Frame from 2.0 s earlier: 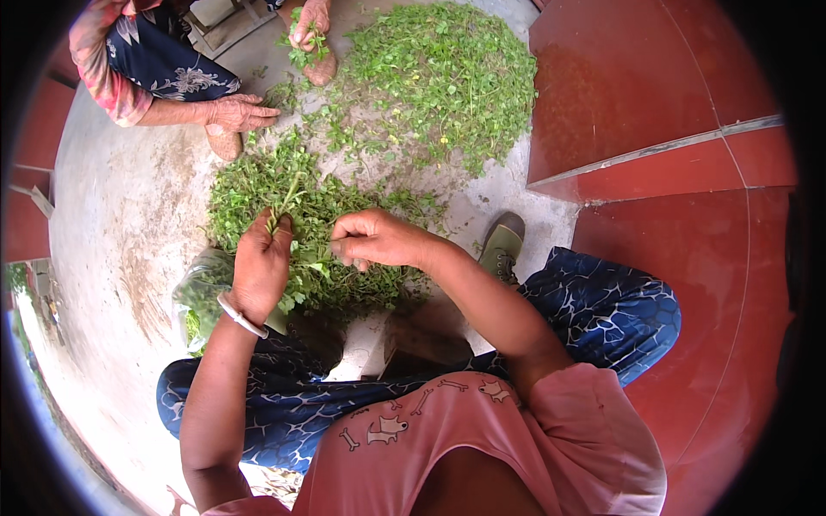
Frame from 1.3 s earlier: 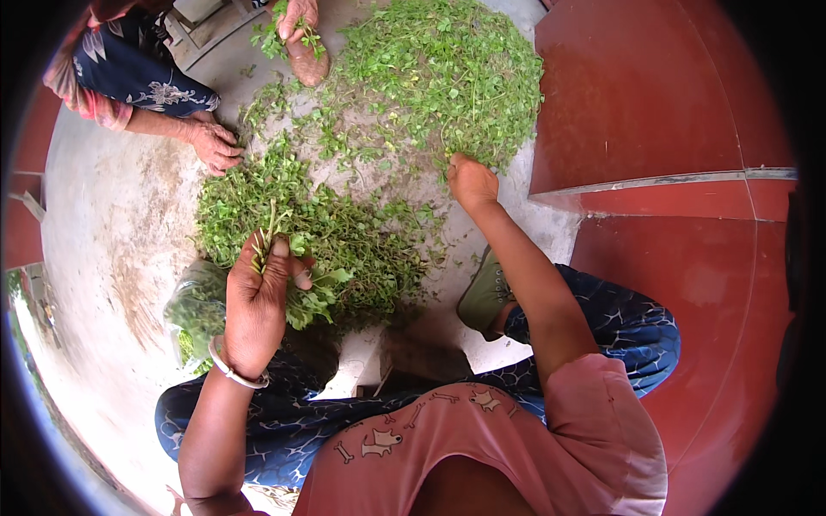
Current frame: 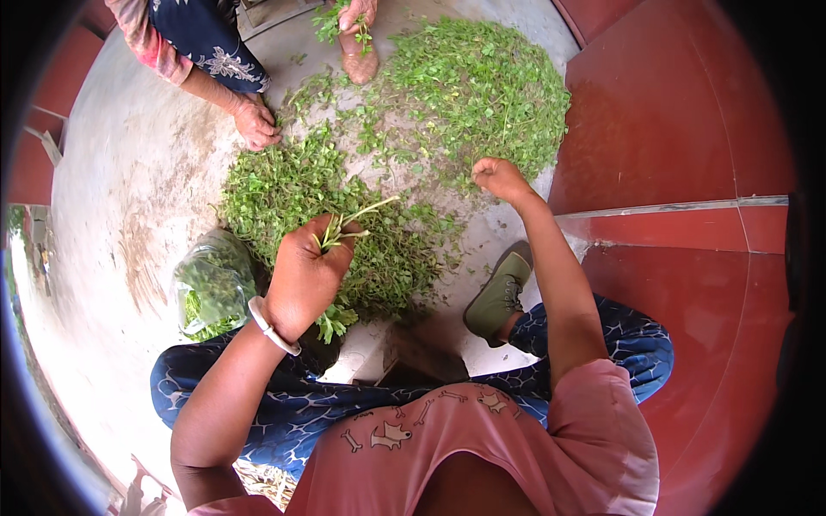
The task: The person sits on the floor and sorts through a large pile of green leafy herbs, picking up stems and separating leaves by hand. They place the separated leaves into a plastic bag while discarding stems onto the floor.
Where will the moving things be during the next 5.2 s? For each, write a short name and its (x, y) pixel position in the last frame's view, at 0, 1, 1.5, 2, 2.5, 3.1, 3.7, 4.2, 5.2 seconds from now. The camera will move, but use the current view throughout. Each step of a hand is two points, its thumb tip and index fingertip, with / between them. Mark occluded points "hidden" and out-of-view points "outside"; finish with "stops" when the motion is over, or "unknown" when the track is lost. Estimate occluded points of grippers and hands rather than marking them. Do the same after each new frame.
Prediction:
bunch of green leafy herbs: (330, 258) (346, 233) (321, 250) (332, 250) (334, 258) (381, 263) (364, 234) (354, 249) (374, 279)
left hand: (348, 242)/(354, 239) (340, 171)/(359, 176) (335, 189)/(351, 201) (347, 196)/(355, 203) (344, 178)/(366, 178) (415, 197)/(426, 210) (377, 211)/(381, 217) (351, 245)/(359, 225) (373, 268)/(375, 252)
right hand: (472, 175)/(471, 173) (403, 236)/(395, 228) (404, 184)/(400, 178) (378, 166)/(379, 173) (371, 165)/(375, 175) (423, 157)/(412, 159) (434, 215)/(425, 198) (436, 166)/(430, 145) (425, 176)/(428, 172)

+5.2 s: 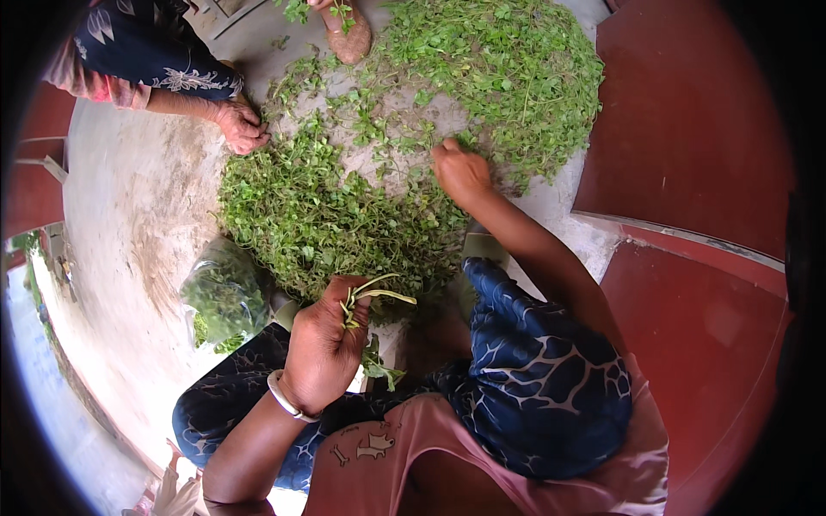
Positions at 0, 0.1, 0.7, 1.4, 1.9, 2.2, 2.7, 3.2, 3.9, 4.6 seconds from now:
bunch of green leafy herbs: (364, 322) (364, 322) (332, 289) (375, 279) (346, 309) (345, 285) (350, 291) (361, 294) (369, 297) (365, 306)
thin herb sprig: hidden hidden (438, 168) (397, 254) hidden hidden hidden hidden hidden hidden
left hand: (363, 309)/(364, 293) (365, 312)/(364, 292) (350, 251)/(351, 259) (387, 228)/(404, 230) (361, 254)/(363, 260) (367, 292)/(371, 252) (362, 246)/(373, 259) (382, 254)/(388, 267) (386, 278)/(386, 283) (383, 293)/(382, 292)
right hand: (436, 165)/(439, 159) (437, 163)/(441, 158) (463, 172)/(463, 172) (419, 224)/(425, 217) (463, 180)/(471, 174) (466, 185)/(467, 179) (498, 174)/(492, 171) (476, 180)/(482, 178) (436, 175)/(438, 155) (439, 176)/(431, 162)

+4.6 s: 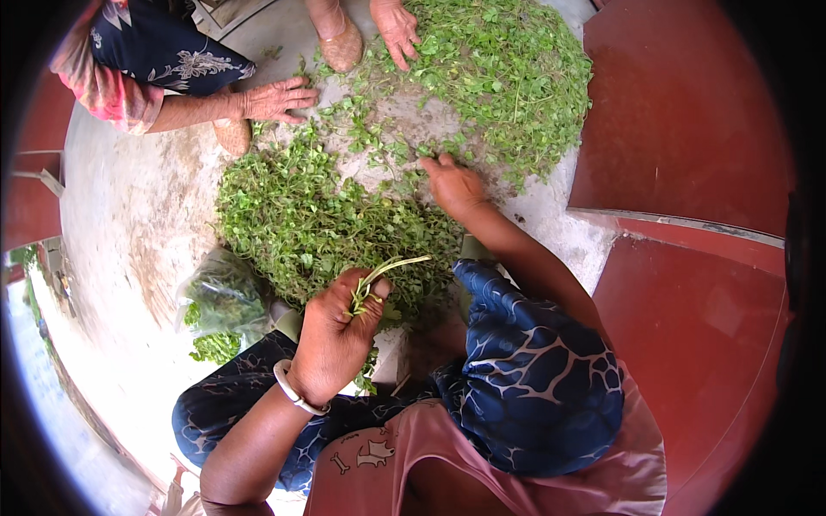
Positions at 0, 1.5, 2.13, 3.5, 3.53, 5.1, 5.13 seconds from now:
bunch of green leafy herbs: (366, 307) (363, 298) (369, 293) (356, 292) (354, 291) (363, 286) (362, 285)
leafy herb sprig: hidden hidden hidden hidden hidden (426, 270) (408, 285)
left hand: (384, 293)/(384, 293) (386, 233)/(399, 239) (392, 266)/(396, 264) (372, 262)/(375, 271) (373, 262)/(375, 271) (351, 211)/(364, 226) (349, 209)/(362, 223)
right hand: (436, 180)/(428, 167) (445, 262)/(437, 259) (394, 250)/(390, 245) (491, 189)/(494, 179) (488, 186)/(491, 178) (415, 277)/(384, 248) (417, 285)/(386, 249)

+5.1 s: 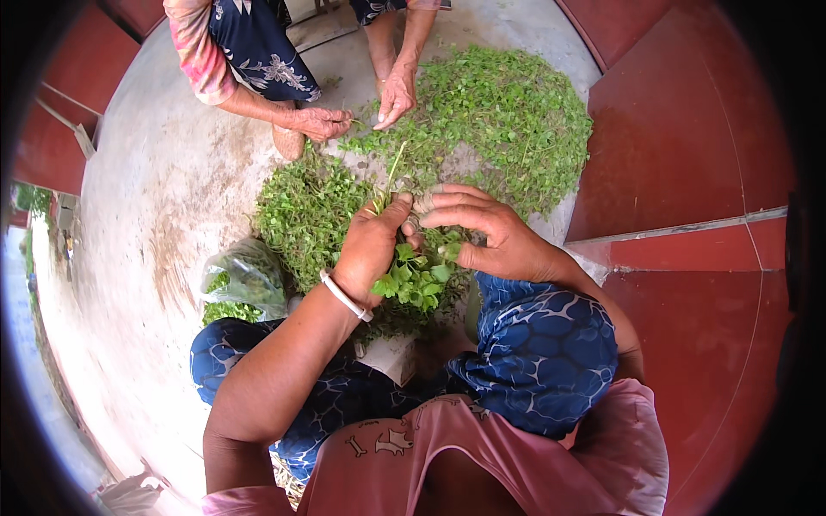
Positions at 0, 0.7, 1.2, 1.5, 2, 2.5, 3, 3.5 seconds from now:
bunch of green leafy herbs: (404, 255) (409, 274) (404, 270) (387, 255) (392, 252) (391, 261) (426, 253) (414, 253)
leafy herb sprig: (444, 250) (431, 268) (430, 276) hidden hidden hidden hidden hidden
leafy herb sprig: hidden hidden hidden hidden hidden (479, 205) (456, 257) hidden
left hand: (405, 194)/(412, 207) (438, 222)/(434, 242) (419, 240)/(422, 243) (391, 219)/(398, 225) (406, 237)/(406, 243) (412, 236)/(410, 242) (432, 202)/(445, 213) (418, 191)/(438, 197)
right hand: (451, 251)/(432, 220) (448, 225)/(438, 221) (430, 238)/(424, 230) (447, 260)/(439, 248) (490, 181)/(484, 171) (496, 207)/(496, 202) (469, 252)/(460, 243) (461, 282)/(447, 275)

